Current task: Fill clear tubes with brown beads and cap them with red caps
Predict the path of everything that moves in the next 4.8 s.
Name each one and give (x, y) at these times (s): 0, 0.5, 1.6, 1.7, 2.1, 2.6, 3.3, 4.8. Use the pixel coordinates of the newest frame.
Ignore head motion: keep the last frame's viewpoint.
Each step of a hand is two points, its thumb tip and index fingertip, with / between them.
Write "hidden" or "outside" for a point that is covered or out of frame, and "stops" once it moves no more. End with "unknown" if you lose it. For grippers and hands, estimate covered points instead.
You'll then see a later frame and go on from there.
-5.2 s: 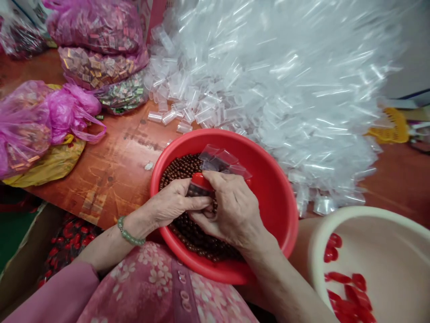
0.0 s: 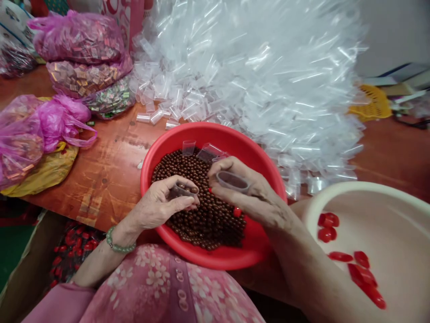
clear plastic tube: (183, 191) (183, 187) (186, 189) (185, 185) (183, 185) (185, 187) (189, 184) (179, 192)
clear plastic tube: (233, 182) (225, 192) (190, 163) stops
red cap: hidden hidden (222, 174) (221, 178) (210, 185) (199, 175) (201, 172) (183, 176)
left hand: (200, 199)/(195, 191) (199, 195)/(197, 189) (208, 196)/(201, 191) (207, 193)/(200, 188) (204, 192)/(199, 188) (201, 191)/(200, 186) (204, 192)/(202, 183) (176, 160)/(199, 184)
right hand: (208, 186)/(211, 181) (203, 198)/(206, 192) (226, 177)/(226, 173) (223, 181)/(222, 177) (211, 186)/(207, 180) (200, 179)/(191, 165) (201, 176)/(200, 166) (172, 200)/(176, 172)

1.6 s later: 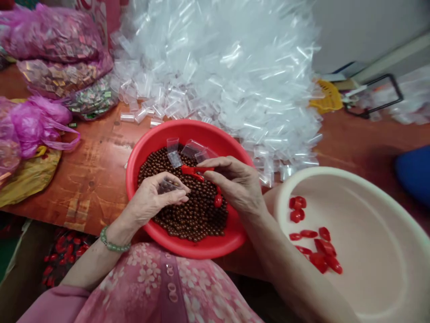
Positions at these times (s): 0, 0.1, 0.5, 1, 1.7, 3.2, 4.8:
red cap: (201, 170) (200, 174) (190, 181) (181, 172) (180, 169) (165, 174) hidden
left hand: (189, 191)/(183, 187) (187, 188)/(182, 184) (185, 188)/(182, 184) (182, 187)/(182, 182) (184, 187)/(184, 180) (158, 159)/(181, 180) (99, 247)/(94, 258)
right hand: (204, 172)/(205, 168) (201, 176)/(201, 172) (191, 182)/(187, 176) (181, 176)/(173, 162) (181, 173)/(179, 163) (158, 198)/(157, 171) (168, 174)/(162, 178)

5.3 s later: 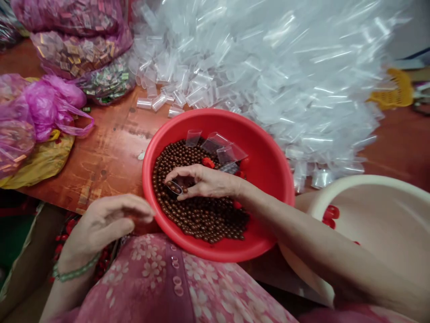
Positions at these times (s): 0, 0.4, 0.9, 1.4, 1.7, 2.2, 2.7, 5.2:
clear plastic tube: (175, 188) (187, 178) (188, 182) (188, 190) (187, 183) (187, 181) (195, 185) hidden
red cap: hidden hidden hidden (208, 161) (212, 160) (220, 156) (223, 169) hidden
left hand: (138, 221)/(152, 216) (187, 193)/(185, 161) (201, 189)/(203, 167) (204, 198)/(206, 193) (204, 194)/(203, 184) (206, 191)/(204, 187) (213, 191)/(210, 188) unknown
right hand: (176, 200)/(165, 186) (191, 193)/(178, 175) (209, 191)/(190, 165) (216, 165)/(210, 161) (207, 161)/(202, 160) (225, 160)/(211, 151) (230, 167)/(223, 163) unknown

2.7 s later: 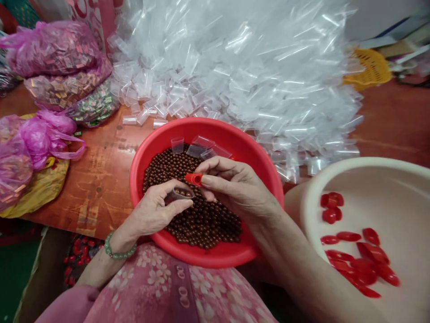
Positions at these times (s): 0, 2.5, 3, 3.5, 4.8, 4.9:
clear plastic tube: (180, 195) hidden hidden hidden (166, 206) (165, 207)
red cap: (195, 179) hidden (174, 177) (171, 181) (164, 190) (162, 193)

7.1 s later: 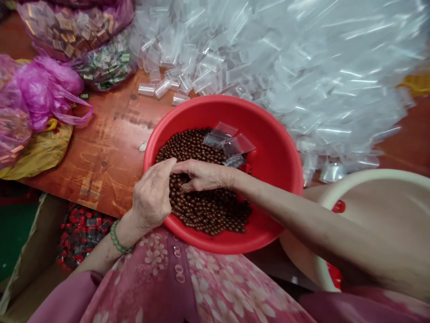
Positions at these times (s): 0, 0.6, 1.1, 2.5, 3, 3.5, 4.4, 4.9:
clear plastic tube: (181, 179) (200, 177) (204, 167) (197, 149) (200, 149) (209, 162) (217, 179) (212, 174)
red cap: hidden hidden hidden hidden hidden hidden (246, 171) (235, 168)
left hand: (166, 182)/(179, 161) (196, 186)/(198, 151) (199, 176)/(208, 155) (206, 167)/(207, 147) (205, 164)/(208, 142) (205, 168)/(212, 158) (218, 189)/(223, 185) (223, 188)/(219, 182)
right hand: (180, 190)/(164, 182) (203, 192)/(183, 173) (209, 181)/(196, 164) (234, 151)/(233, 143) (243, 166)/(237, 170) (244, 192)/(243, 187) (245, 176)/(247, 167) (233, 176)/(237, 163)

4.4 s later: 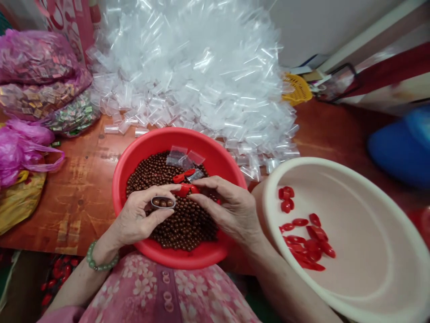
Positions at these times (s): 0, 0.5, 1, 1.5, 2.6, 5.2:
red cap: (191, 189) (183, 189) (158, 190) (159, 192) (163, 194) hidden
right hand: (193, 193)/(191, 186) (185, 195)/(183, 185) (163, 193)/(152, 184) (158, 211)/(151, 185) (160, 205)/(151, 183) (203, 184)/(196, 179)

